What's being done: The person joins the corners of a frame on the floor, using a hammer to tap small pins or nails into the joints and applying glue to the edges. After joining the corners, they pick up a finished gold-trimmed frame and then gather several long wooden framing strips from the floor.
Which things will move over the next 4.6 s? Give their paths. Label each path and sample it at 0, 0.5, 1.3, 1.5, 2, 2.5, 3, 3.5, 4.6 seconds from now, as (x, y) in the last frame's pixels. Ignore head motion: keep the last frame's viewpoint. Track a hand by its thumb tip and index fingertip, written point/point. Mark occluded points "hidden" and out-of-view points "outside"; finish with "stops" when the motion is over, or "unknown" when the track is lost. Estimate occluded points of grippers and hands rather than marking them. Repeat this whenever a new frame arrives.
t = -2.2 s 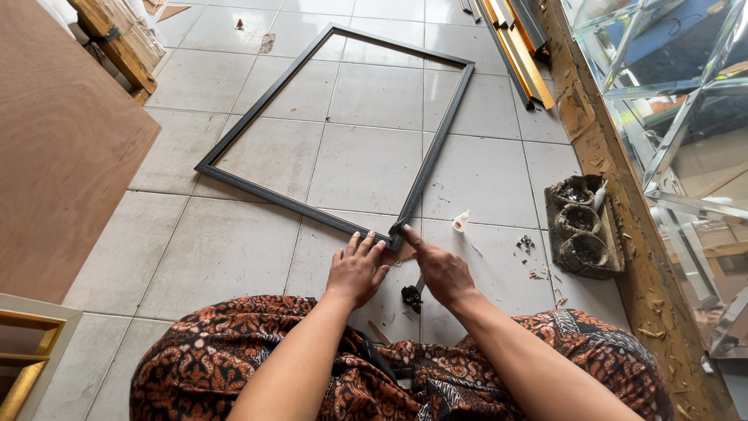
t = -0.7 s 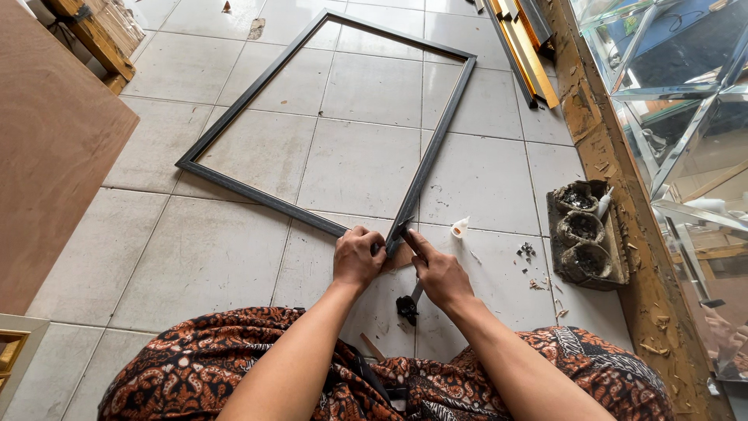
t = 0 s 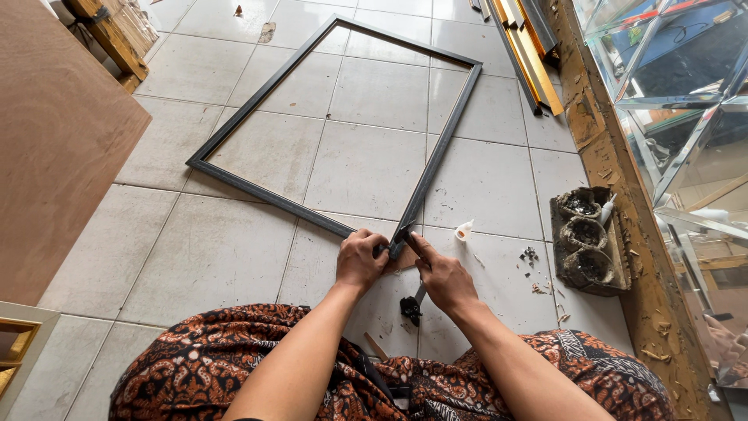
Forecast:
small hammer with wooden handle: (421, 251) (419, 250) (415, 255) (412, 252) (414, 258) (415, 251) (411, 258) (448, 270) (459, 287)
left hand: (386, 252)/(386, 247) (389, 250)/(388, 247) (371, 254)/(378, 246) (368, 263)/(377, 250) (372, 267)/(380, 249) (372, 269)/(381, 248) (380, 267)/(381, 250) (382, 277)/(382, 252) (405, 280)/(408, 268)
right hand: (421, 262)/(415, 234) (421, 263)/(415, 235) (418, 264)/(407, 236) (417, 259)/(405, 229) (412, 260)/(400, 236) (415, 260)/(406, 230) (414, 264)/(403, 241) (438, 274)/(449, 283) (468, 263)/(479, 256)

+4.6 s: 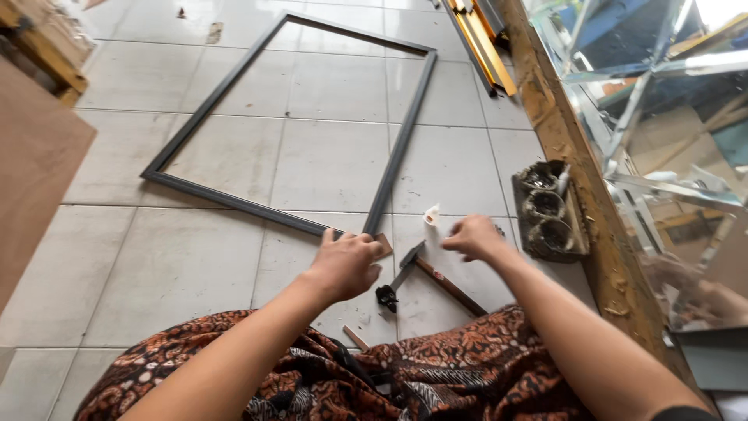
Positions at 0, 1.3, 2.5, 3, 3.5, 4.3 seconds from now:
small hammer with wooden handle: (439, 278) (439, 278) (388, 251) (381, 250) (380, 241) (384, 247)
left hand: (377, 270)/(379, 258) (355, 283)/(349, 238) (348, 282)/(351, 241) (349, 279)/(351, 239) stops
right hand: (438, 247)/(449, 239) (370, 234)/(367, 225) (381, 243)/(367, 219) (381, 250)/(368, 224) (383, 246)/(370, 219) (387, 247)/(370, 225)

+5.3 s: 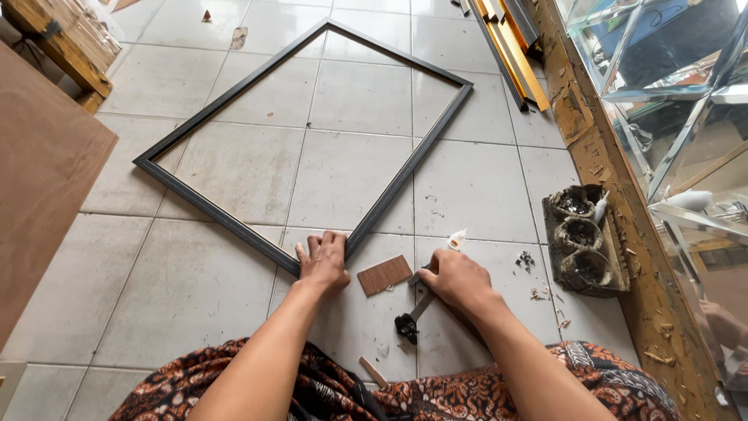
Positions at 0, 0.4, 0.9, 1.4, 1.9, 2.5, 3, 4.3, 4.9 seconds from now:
black rectangular picture frame: (306, 140) (314, 126) (295, 146) (299, 133) (316, 130) (310, 123) (315, 121) (314, 121) (301, 116)
left hand: (342, 274)/(345, 244) (272, 242)/(251, 220) (273, 237)/(262, 210) (340, 227)/(343, 202) (358, 226)/(368, 202) (355, 226)/(375, 214) (358, 222)/(375, 211) (381, 233)/(398, 218) (339, 229)/(363, 222)
right hand: (420, 272)/(434, 273) (406, 252)/(413, 245) (408, 237)/(409, 223) (399, 243)/(400, 229) (397, 253)/(396, 241) (397, 255)/(394, 246) (396, 254)/(394, 244) (395, 256)/(394, 246) (392, 286)/(387, 258)

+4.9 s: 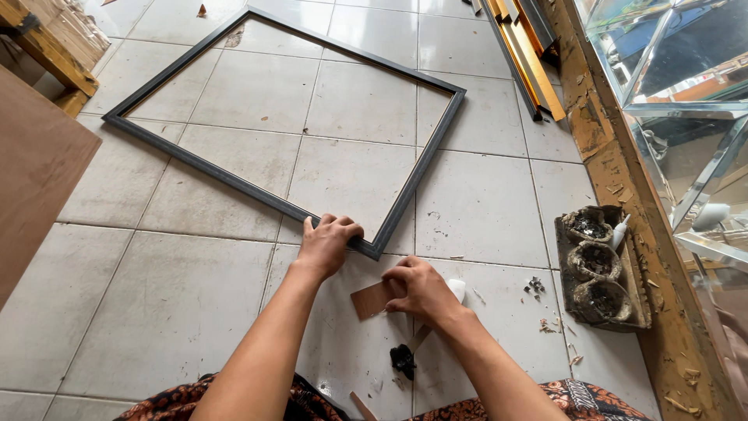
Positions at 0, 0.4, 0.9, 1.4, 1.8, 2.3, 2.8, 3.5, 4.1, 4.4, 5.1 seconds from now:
black rectangular picture frame: (294, 123) (303, 137) (303, 149) (288, 146) (288, 146) (288, 146) (288, 146) (288, 146) (288, 146) (288, 146) (297, 148)
small white glue bottle: (456, 290) (456, 290) (462, 302) (466, 310) (469, 315) (479, 279) stops
left hand: (334, 244)/(361, 237) (337, 262)/(364, 258) (366, 311)/(370, 279) (365, 335)/(370, 302) (381, 326)/(384, 290) (384, 328)/(389, 295) (389, 328)/(399, 295) (392, 337)/(402, 302) (386, 339)/(397, 306) (382, 341)/(392, 304) (362, 324)/(366, 279)
right hand: (389, 310)/(385, 279) (391, 300)/(400, 274) (416, 284)/(414, 271) (465, 304)/(443, 292) (461, 304)/(453, 287) (468, 277)/(476, 264) (535, 291)/(540, 292) (521, 294)/(516, 290) (507, 296)/(507, 284) (487, 304)/(489, 298) (388, 271)/(380, 261)

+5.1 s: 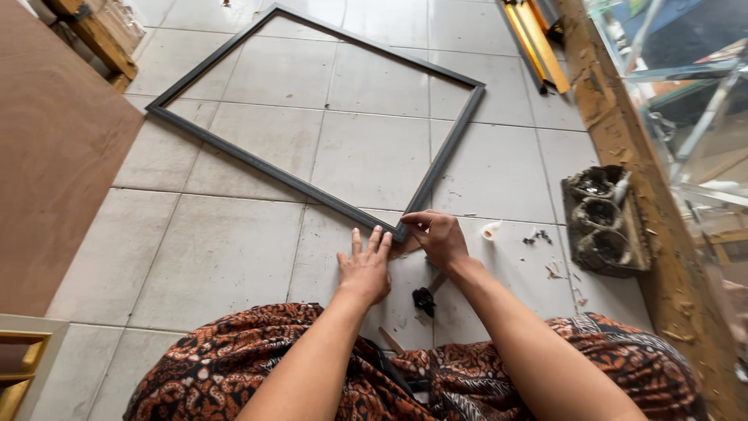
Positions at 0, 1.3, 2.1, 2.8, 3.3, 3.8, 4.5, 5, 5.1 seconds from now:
small hammer with wooden handle: hidden hidden hidden (460, 281) (445, 241) (422, 247) stops
left hand: (385, 276)/(388, 237) (396, 281)/(389, 240) (397, 282)/(389, 240) (397, 282)/(392, 239) (399, 281)/(400, 242) (393, 271)/(402, 243) stops
right hand: (409, 227)/(401, 218) (400, 234)/(395, 229) (405, 232)/(401, 227) (435, 247)/(450, 238) (435, 237)/(437, 218) (416, 247)/(409, 222) (408, 245)/(405, 224) (413, 240)/(408, 215) (410, 241)/(405, 222)

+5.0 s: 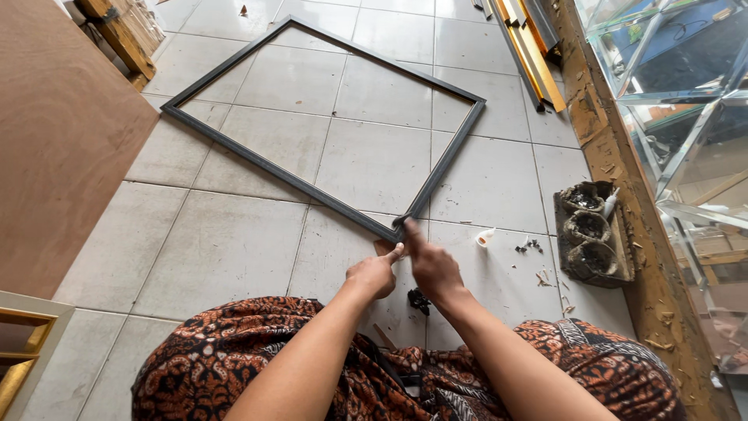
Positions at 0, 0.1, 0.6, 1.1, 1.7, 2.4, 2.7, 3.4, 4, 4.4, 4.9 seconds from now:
small hammer with wooden handle: (417, 242) (415, 247) (417, 248) (466, 271) (455, 283) stops
left hand: (391, 274)/(399, 248) (391, 274)/(399, 250) (392, 274)/(399, 250) (395, 281)/(400, 249) (487, 278)/(504, 267) (501, 297)/(509, 284) (465, 289)/(474, 271) (397, 279)/(401, 260) (381, 273)/(388, 238) (382, 277)/(389, 241) (382, 279)/(390, 242)
right hand: (410, 243)/(406, 219) (407, 243)/(403, 226) (408, 245)/(407, 229) (459, 284)/(462, 277) (543, 254)/(540, 246) (525, 254)/(520, 247) (530, 251)/(530, 254) (425, 240)/(422, 252) (415, 250)/(413, 244) (401, 229)/(398, 222) (402, 239)/(394, 231)

